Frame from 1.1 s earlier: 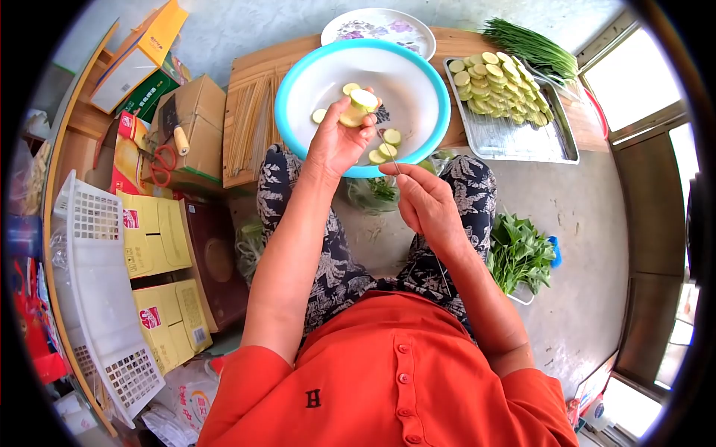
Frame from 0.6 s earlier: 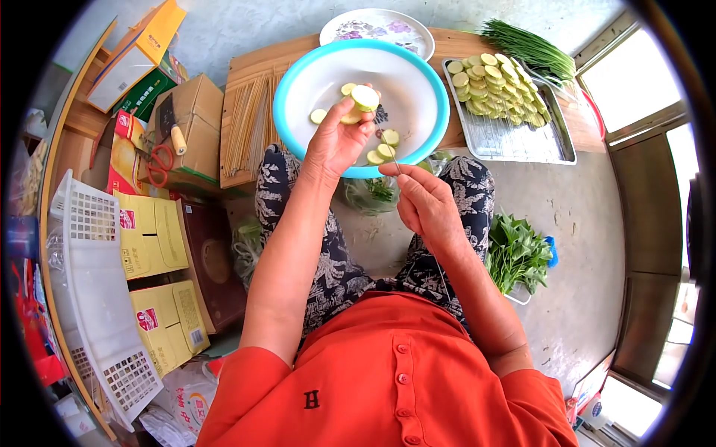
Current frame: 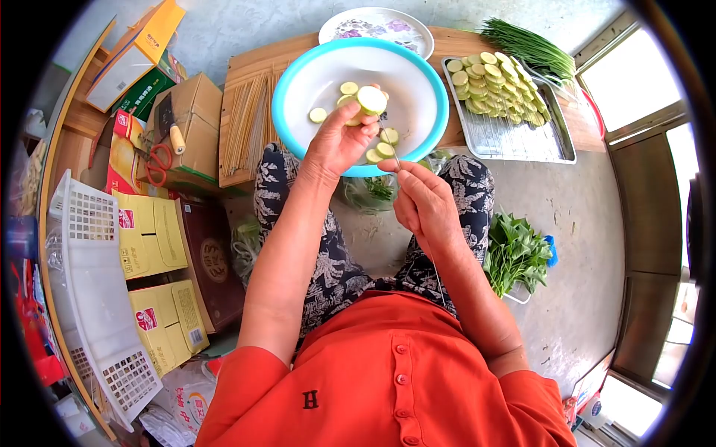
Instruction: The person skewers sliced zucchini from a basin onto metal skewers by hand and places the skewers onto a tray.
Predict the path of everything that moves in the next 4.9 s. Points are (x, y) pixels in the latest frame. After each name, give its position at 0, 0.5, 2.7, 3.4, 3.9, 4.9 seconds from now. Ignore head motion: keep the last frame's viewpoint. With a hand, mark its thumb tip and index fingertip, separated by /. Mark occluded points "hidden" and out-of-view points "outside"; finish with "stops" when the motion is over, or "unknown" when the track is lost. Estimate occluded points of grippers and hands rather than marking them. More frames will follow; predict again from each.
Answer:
thin metal skewer: (417, 215) (412, 202) (411, 223) (410, 218) (407, 211) (379, 184)
round zucchini slice: (371, 99) (382, 105) (381, 163) (384, 155) (386, 146) (366, 142)
round zucchini slice: (359, 115) (362, 115) (359, 115) (367, 114) (378, 119) (356, 116)
left hand: (357, 100)/(375, 89) (368, 106)/(390, 98) (341, 101)/(368, 101) (352, 102)/(379, 98) (365, 103)/(393, 103) (333, 106)/(370, 101)
right hand: (403, 172)/(382, 168) (402, 159)/(382, 155) (393, 184)/(377, 192) (394, 177)/(378, 186) (396, 167)/(379, 175) (378, 182)/(368, 186)

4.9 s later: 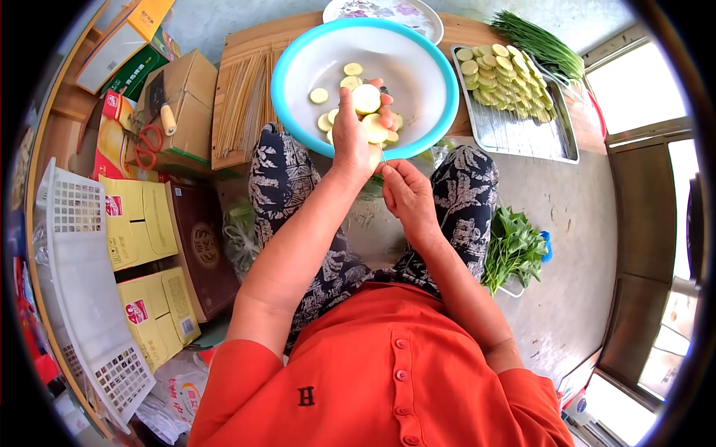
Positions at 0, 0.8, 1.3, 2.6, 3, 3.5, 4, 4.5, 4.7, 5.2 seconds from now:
thin metal skewer: (386, 173) (504, 104) (526, 84) hidden hidden hidden hidden hidden hidden hidden
round zucchini slice: (375, 127) (492, 69) (513, 57) hidden hidden hidden hidden hidden hidden hidden
round zucchini slice: (366, 98) (483, 49) (508, 47) hidden hidden hidden hidden hidden hidden hidden
thin metal skewer: hidden hidden hidden hidden hidden hidden (258, 122) (448, 151) (435, 171) (437, 157)
left hand: (341, 87)/(381, 84) (357, 93)/(377, 96) (365, 95)/(384, 98) (247, 138)/(244, 141) (245, 139)/(247, 139) (241, 140)/(236, 142) (253, 122)/(259, 121) (366, 126)/(363, 125) (347, 98)/(343, 96) (362, 97)/(366, 73)
right hand: (385, 170)/(374, 174) (507, 119)/(499, 116) (522, 86)/(520, 84) (447, 149)/(442, 144) (449, 150)/(444, 144) (448, 150)/(442, 144) (447, 145)/(438, 139) (462, 137)/(450, 132) (449, 144)/(436, 138) (441, 152)/(426, 149)

